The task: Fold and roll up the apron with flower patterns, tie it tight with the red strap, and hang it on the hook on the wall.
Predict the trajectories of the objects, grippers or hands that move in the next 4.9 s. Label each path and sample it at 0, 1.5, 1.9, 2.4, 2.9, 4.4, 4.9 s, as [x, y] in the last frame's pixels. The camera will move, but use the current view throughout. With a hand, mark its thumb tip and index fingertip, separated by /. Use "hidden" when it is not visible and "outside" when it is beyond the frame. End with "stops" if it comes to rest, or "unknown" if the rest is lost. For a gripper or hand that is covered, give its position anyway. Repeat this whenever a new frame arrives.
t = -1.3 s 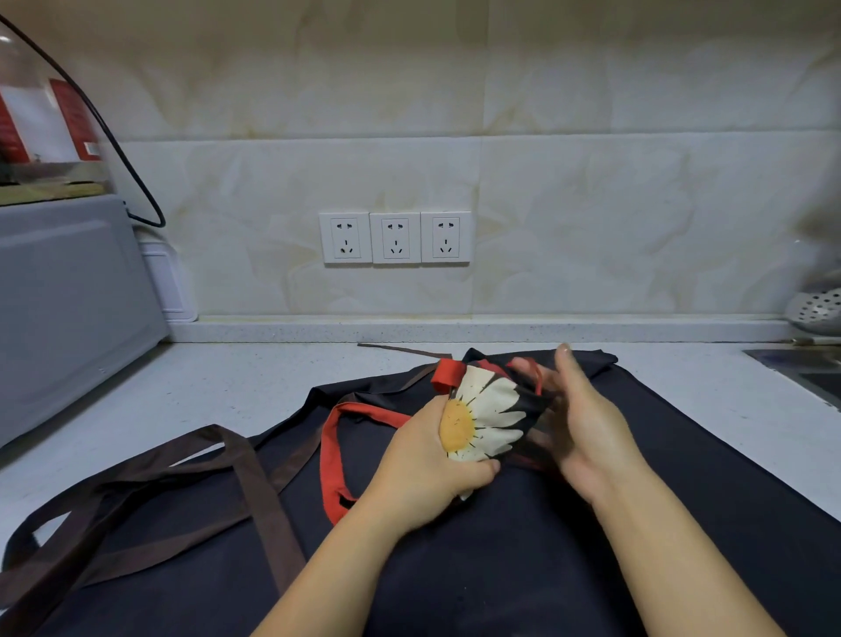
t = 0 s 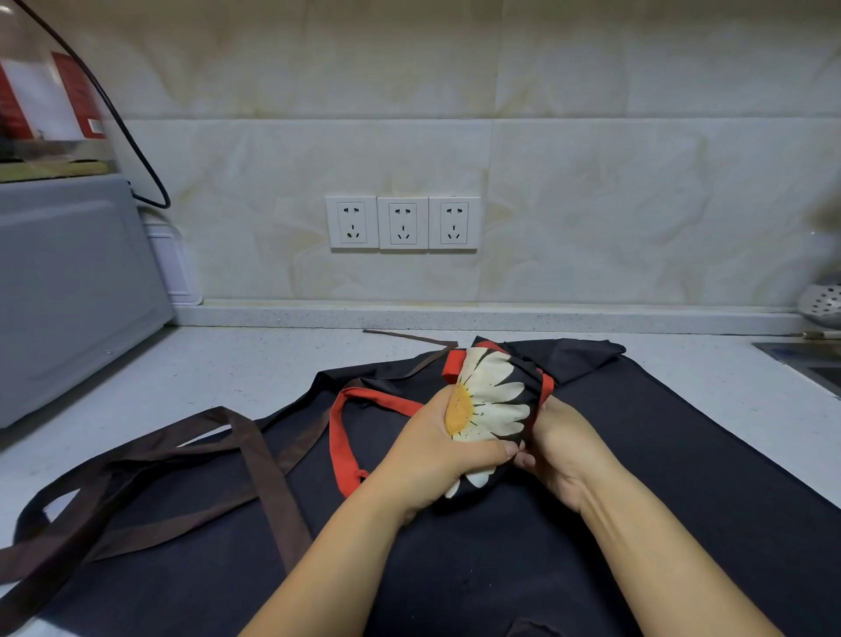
black daisy-print apron with red straps: [489, 414] [475, 432] [480, 450] [483, 459] [487, 462] [459, 470] [455, 485]
left hand: [511, 455]/[499, 403] [497, 429]/[489, 485] [499, 436]/[454, 491] [490, 466]/[450, 460] [478, 434]/[469, 437] [467, 392]/[471, 412] [464, 435]/[473, 426]
right hand: [513, 419]/[493, 408] [515, 402]/[511, 395] [475, 408]/[496, 393] [470, 422]/[488, 393] [482, 419]/[486, 394] [475, 398]/[472, 399] [461, 451]/[471, 450]

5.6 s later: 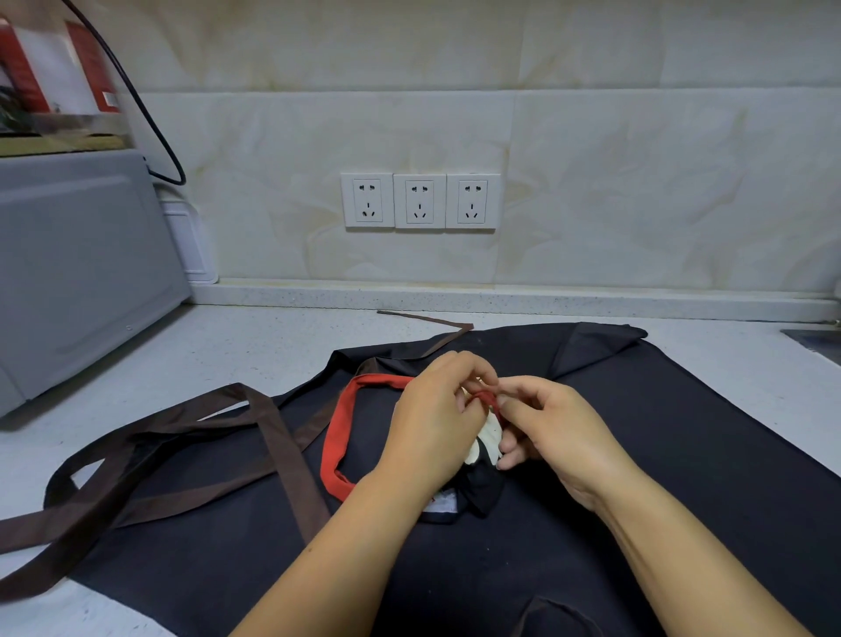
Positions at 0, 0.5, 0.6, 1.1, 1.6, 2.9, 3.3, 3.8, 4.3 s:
black daisy-print apron with red straps: [485, 449] [482, 425] [480, 426] [484, 427] [489, 428] [526, 398] [553, 357] [559, 356] [514, 430]
left hand: [480, 401]/[500, 389] [475, 391]/[463, 403] [471, 393]/[457, 409] [482, 398]/[471, 407] [477, 395]/[468, 405] [456, 384]/[487, 338] [476, 408]/[478, 419] [328, 328]/[342, 325] [479, 298]/[448, 298]
right hand: [496, 395]/[473, 390] [517, 390]/[504, 398] [519, 393]/[506, 400] [498, 387]/[525, 423] [505, 390]/[525, 426] [557, 419]/[495, 326] [552, 358]/[542, 294] [552, 354]/[562, 308] [449, 362]/[473, 323]

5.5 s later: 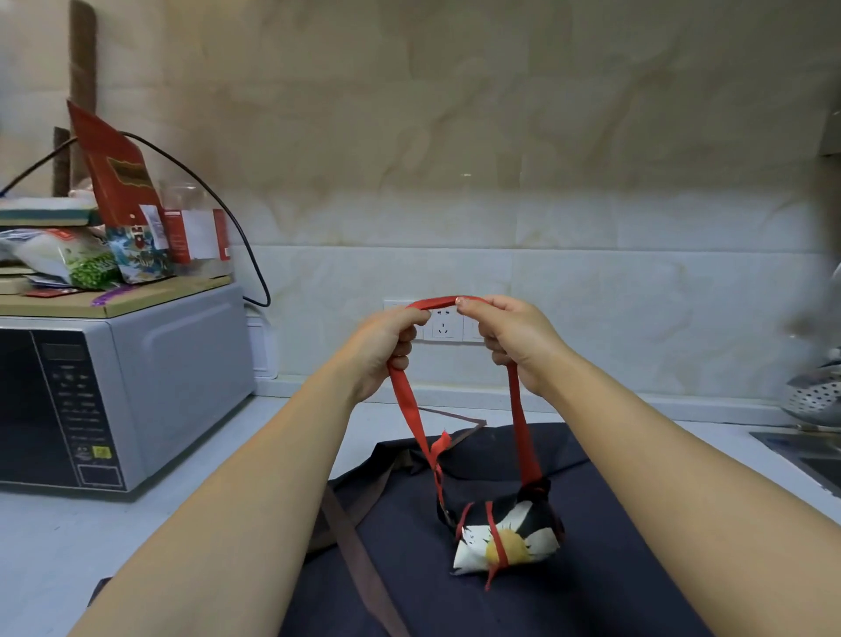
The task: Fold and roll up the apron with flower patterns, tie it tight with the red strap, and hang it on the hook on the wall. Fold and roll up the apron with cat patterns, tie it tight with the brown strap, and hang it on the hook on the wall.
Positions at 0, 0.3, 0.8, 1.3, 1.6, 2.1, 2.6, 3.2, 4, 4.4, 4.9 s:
black daisy-print apron with red straps: [507, 536] [429, 487] [258, 374] outside outside outside hidden hidden hidden hidden hidden
left hand: [426, 317]/[417, 322] [394, 269]/[389, 271] [175, 149]/[175, 134] outside outside unknown
right hand: [458, 300]/[459, 313] [426, 268]/[427, 282] [204, 124]/[202, 133] outside outside unknown

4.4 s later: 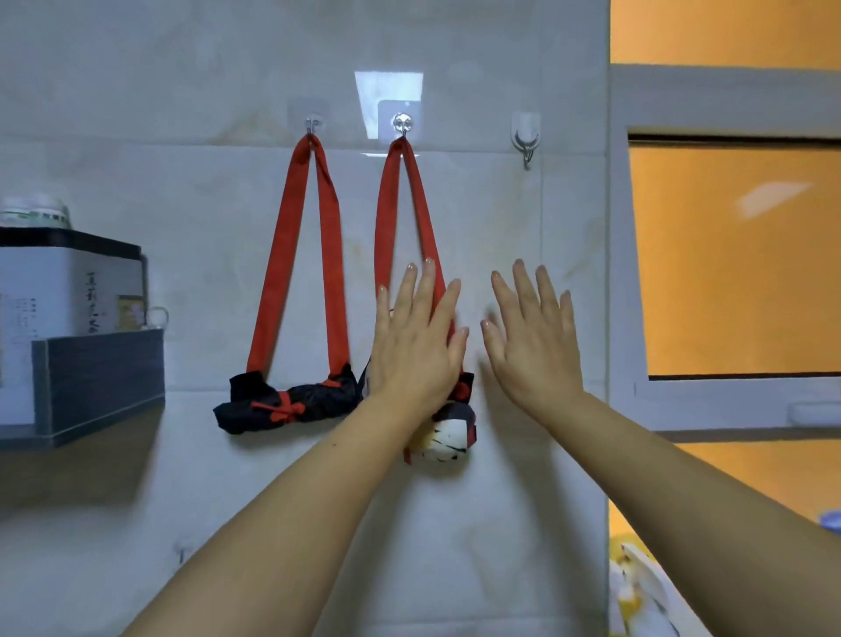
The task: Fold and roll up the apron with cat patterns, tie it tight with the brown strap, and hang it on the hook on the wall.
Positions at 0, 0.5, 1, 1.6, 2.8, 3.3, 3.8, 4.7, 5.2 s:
left hand: [461, 326]/[451, 279] [656, 466]/[636, 405] outside unknown
right hand: [491, 322]/[499, 277] [700, 457]/[690, 403] outside unknown

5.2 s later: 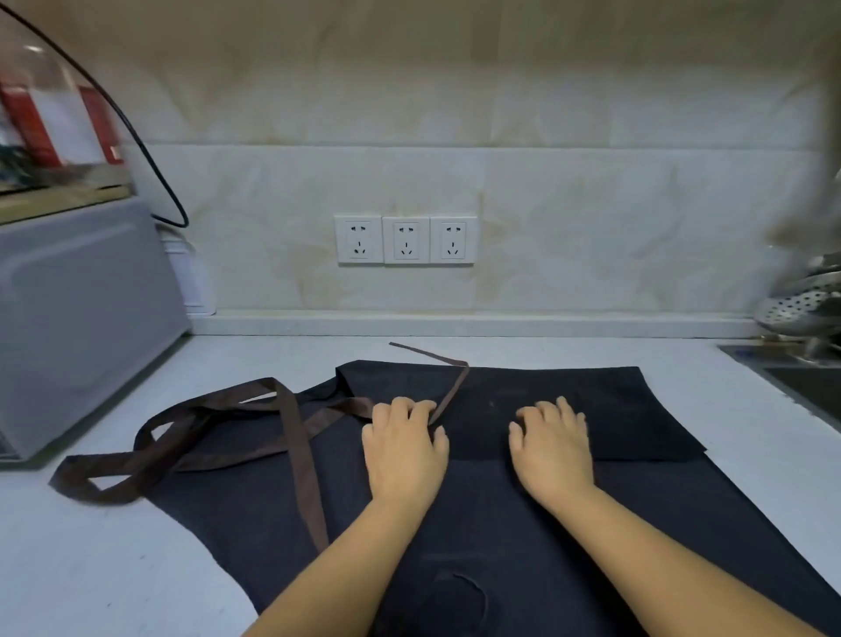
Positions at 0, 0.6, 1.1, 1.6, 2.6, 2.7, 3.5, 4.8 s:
dark cat-print apron with brown straps: [467, 525] [429, 505] [428, 504] [433, 502] [485, 496] [485, 496] [485, 496] [458, 431]
left hand: [441, 425]/[430, 398] [343, 397]/[355, 399] [295, 385]/[295, 372] [356, 363]/[345, 361] [476, 410]/[466, 388] [475, 410]/[465, 388] [458, 466]/[445, 428] [393, 390]/[390, 394]
right hand: [516, 418]/[523, 407] [464, 425]/[469, 399] [462, 423]/[469, 398] [475, 424]/[458, 402] [551, 391]/[568, 372] [555, 390]/[577, 373] [473, 442]/[478, 416] [508, 414]/[499, 410]

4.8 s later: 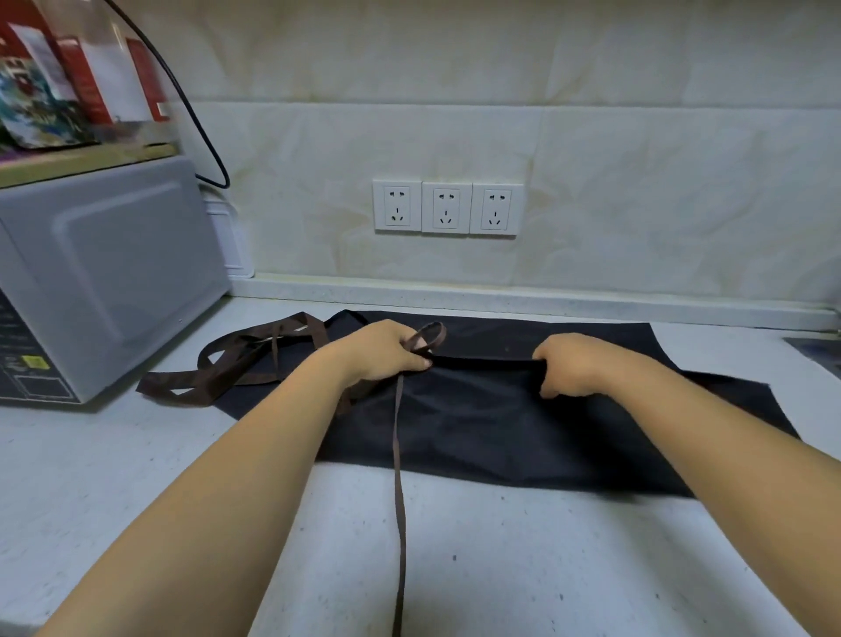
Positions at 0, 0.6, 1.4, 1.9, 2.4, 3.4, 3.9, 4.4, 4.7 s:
dark cat-print apron with brown straps: [493, 407] [479, 390] [482, 394] [486, 397] [491, 408] [474, 392] [499, 380] [493, 390] [482, 392]
left hand: [429, 361]/[425, 365] [411, 333]/[404, 346] [402, 348]/[403, 314] [414, 411]/[405, 380] [430, 439]/[442, 388] [399, 376]/[408, 374] [507, 403]/[513, 387] [575, 419]/[573, 397] [599, 435]/[604, 407]
right hand: [547, 394]/[538, 389] [530, 378]/[534, 353] [545, 391]/[547, 371] [499, 412]/[514, 384] [444, 479]/[436, 450] [547, 417]/[561, 413] [543, 413]/[556, 407] [584, 410]/[585, 383] [647, 418]/[663, 394]

